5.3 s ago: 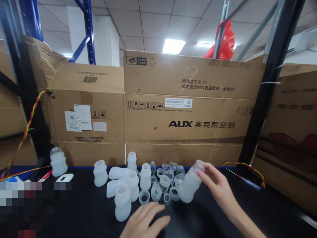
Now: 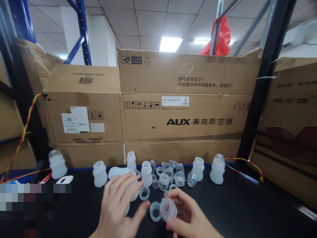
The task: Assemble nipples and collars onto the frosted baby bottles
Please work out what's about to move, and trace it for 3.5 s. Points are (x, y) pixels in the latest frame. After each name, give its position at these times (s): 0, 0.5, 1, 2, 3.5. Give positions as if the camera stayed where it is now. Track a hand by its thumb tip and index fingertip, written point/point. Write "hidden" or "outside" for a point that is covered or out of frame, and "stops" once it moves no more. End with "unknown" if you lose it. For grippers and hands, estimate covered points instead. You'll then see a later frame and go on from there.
frosted baby bottle: (130, 209) (140, 220) (153, 232) (157, 235) (148, 212)
translucent screw collar: (168, 210) (169, 198) (154, 224) (162, 231) (153, 208)
clear silicone nipple: (167, 206) (170, 194) (156, 221) (164, 229) (155, 206)
clear dome bottle cap: (192, 179) (192, 179) (192, 179) (192, 179) (201, 183)
left hand: (144, 200)/(143, 184) (153, 206)/(148, 194) outside/(166, 214) outside/(162, 234) (153, 217)/(150, 203)
right hand: (167, 226)/(167, 203) (171, 205)/(167, 194) outside/(153, 213) (170, 235)/(164, 208) (211, 190)/(196, 183)

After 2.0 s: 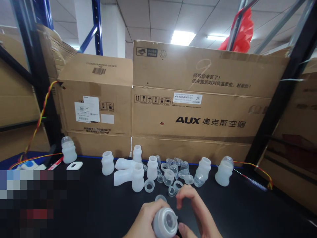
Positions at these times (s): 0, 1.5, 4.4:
frosted baby bottle: (162, 225) (157, 203) (231, 175)
translucent screw collar: (167, 221) (159, 199) hidden
clear silicone nipple: (170, 220) (161, 198) hidden
clear dome bottle cap: (199, 179) (206, 182) (228, 166)
left hand: outside/(167, 224) (159, 208)/(157, 194) unknown
right hand: (179, 226)/(173, 200) (216, 190)/(200, 181) (207, 169)/(203, 166)

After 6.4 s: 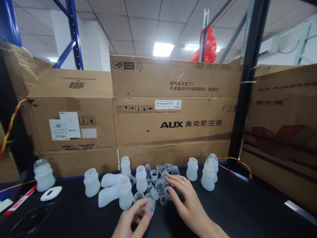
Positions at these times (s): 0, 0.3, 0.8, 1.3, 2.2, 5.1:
frosted baby bottle: (192, 169) (192, 169) (192, 169) (192, 169) (192, 169) (158, 222)
translucent screw collar: (150, 208) (149, 206) (152, 210) (153, 220) (148, 230) (157, 212)
clear silicone nipple: hidden (159, 198) (152, 209) (153, 218) (152, 220) (157, 208)
left hand: (151, 212)/(152, 200) (144, 199)/(154, 204) (147, 206)/(155, 200) (152, 215)/(156, 207) (158, 226)/(152, 223) (147, 233)/(159, 219)
right hand: (170, 189)/(164, 180) (170, 211)/(163, 196) (163, 223)/(152, 210) (162, 221)/(157, 208) outside/(152, 231) outside/(159, 191)

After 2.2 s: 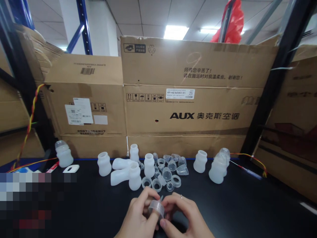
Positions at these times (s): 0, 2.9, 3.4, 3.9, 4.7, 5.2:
frosted baby bottle: (200, 161) (167, 204) (165, 203) (163, 203) (169, 203) (173, 208)
translucent screw collar: (157, 209) (165, 195) (164, 194) (161, 195) (156, 189) (155, 198)
clear silicone nipple: (160, 202) (165, 192) (164, 191) (161, 189) (148, 185) (149, 194)
left hand: (166, 207)/(160, 204) (156, 211)/(167, 202) (158, 210)/(167, 200) (161, 203)/(166, 196) (155, 188)/(154, 180) (158, 194)/(161, 191)
right hand: (163, 222)/(161, 211) (168, 218)/(167, 178) (163, 216)/(166, 180) (160, 210)/(164, 184) (171, 209)/(164, 185) (165, 224)/(164, 189)

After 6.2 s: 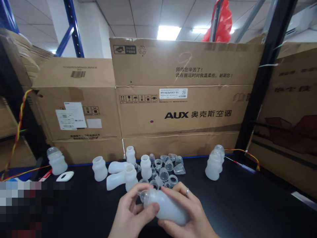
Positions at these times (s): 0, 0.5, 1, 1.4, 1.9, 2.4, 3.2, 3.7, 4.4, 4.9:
frosted baby bottle: (167, 207) (161, 210) (156, 214) (150, 212) (152, 209) (152, 215) (180, 178) (192, 167) (195, 166) (195, 166)
translucent screw collar: (149, 198) (149, 193) (150, 194) (150, 193) (160, 199) (162, 209) hidden hidden hidden hidden
clear silicone nipple: (142, 196) (145, 187) (147, 186) (150, 189) (162, 195) (169, 205) hidden hidden hidden hidden
translucent screw collar: (144, 182) (144, 182) (144, 182) (144, 182) (144, 182) (144, 182) (142, 185) (150, 192) (150, 194) (152, 196)
translucent screw collar: (154, 184) (154, 184) (154, 184) (154, 184) (154, 184) (154, 184) (153, 187) (163, 204) (162, 212) (162, 212)
clear dome bottle cap: (179, 169) (179, 169) (179, 169) (179, 168) (178, 167) (170, 205) (189, 166) (194, 156) stops
left hand: (157, 203)/(154, 190) (154, 204)/(144, 174) (146, 202)/(147, 177) (151, 198)/(147, 176) (162, 215)/(163, 202) (166, 228)/(164, 212) (155, 213)/(157, 192) (167, 227)/(165, 213) (162, 219)/(159, 203) (147, 204)/(158, 206)
right hand: (161, 225)/(161, 189) (159, 232)/(161, 199) (166, 221)/(156, 193) (183, 183)/(169, 170) (181, 170)/(176, 163) (173, 224)/(168, 197) (185, 167)/(186, 168) (194, 159)/(199, 149) (173, 185)/(167, 177) (176, 179)/(175, 179)

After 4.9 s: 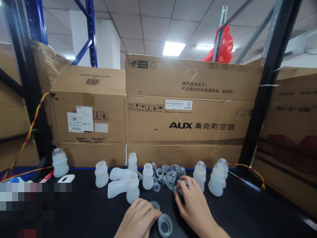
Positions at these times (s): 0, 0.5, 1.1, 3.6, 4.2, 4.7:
frosted baby bottle: (133, 188) (133, 188) (133, 188) (133, 188) (133, 188) (147, 190)
translucent screw collar: (154, 208) (151, 201) (158, 216) (163, 212) (169, 207) (168, 198)
clear silicone nipple: (177, 190) (171, 197) (166, 216) (162, 213) (168, 203) (168, 191)
left hand: (148, 216)/(160, 220) (155, 208)/(157, 200) (162, 214)/(159, 204) (163, 210)/(165, 209) (153, 207)/(157, 200) (146, 193)/(142, 178)
right hand: (179, 191)/(178, 191) (176, 195)/(172, 199) (165, 209)/(165, 211) (158, 217)/(164, 213) (170, 204)/(166, 203) (173, 192)/(167, 187)

